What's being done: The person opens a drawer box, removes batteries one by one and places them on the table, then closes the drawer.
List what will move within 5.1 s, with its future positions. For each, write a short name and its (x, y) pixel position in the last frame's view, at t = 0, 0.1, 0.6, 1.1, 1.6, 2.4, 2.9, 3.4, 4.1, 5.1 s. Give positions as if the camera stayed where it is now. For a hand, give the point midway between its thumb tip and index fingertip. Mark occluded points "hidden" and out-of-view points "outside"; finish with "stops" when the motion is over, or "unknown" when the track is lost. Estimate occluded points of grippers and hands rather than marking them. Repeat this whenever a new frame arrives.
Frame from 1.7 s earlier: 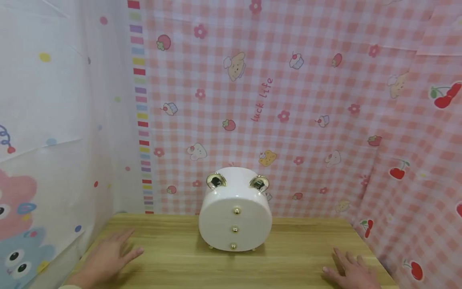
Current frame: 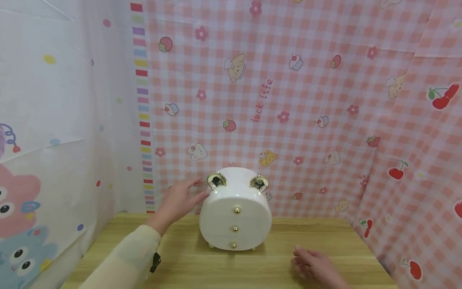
left hand: (206, 183) (211, 180) (218, 176) (219, 177) stops
right hand: (290, 246) (286, 246) (268, 247) (248, 238) (234, 216) (233, 208) (234, 207) (234, 209) (234, 211) (235, 217)

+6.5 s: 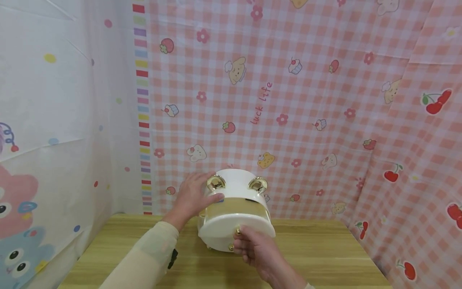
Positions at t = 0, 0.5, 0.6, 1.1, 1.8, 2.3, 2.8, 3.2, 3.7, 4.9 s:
white drawer with gold knob: (237, 219) (237, 221) (237, 221) (237, 224) (236, 225) (236, 226) (236, 229) stops
right hand: (235, 228) (235, 232) (236, 233) (236, 236) (234, 240) (234, 241) (233, 245) (233, 247) (246, 213) (244, 230)

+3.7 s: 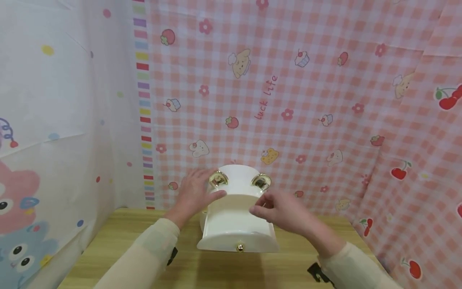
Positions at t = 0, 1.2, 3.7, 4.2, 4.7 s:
black and blue battery: hidden hidden hidden (255, 204) (292, 218)
right hand: (250, 212) (247, 228) unknown

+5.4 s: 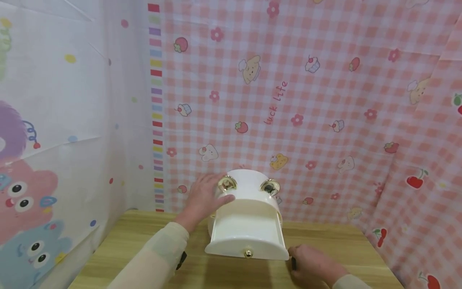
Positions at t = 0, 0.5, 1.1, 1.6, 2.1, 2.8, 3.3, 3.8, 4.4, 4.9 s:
right hand: (290, 261) (290, 265) (286, 268) (287, 267) (286, 264) (285, 264) (285, 264) (285, 226) (245, 219) (232, 231)

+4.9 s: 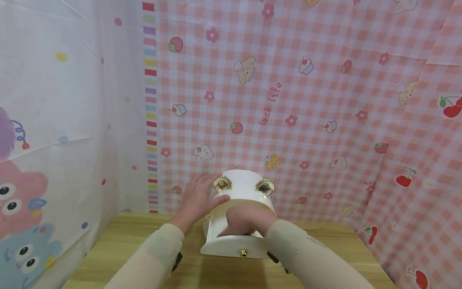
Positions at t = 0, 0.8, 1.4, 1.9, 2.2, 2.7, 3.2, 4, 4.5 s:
light blue battery: hidden hidden hidden (234, 228) (235, 228) (239, 227) (272, 214) (300, 260) (292, 265)
right hand: (228, 231) (223, 234) (227, 225) (233, 227) (233, 227) (235, 226) (266, 212) (293, 252) (286, 260)

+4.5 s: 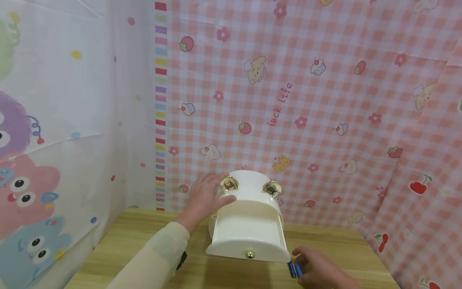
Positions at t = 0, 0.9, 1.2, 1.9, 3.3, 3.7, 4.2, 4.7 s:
right hand: (292, 264) (287, 269) (289, 269) (286, 267) (274, 264) (255, 269) (248, 255) (246, 250)

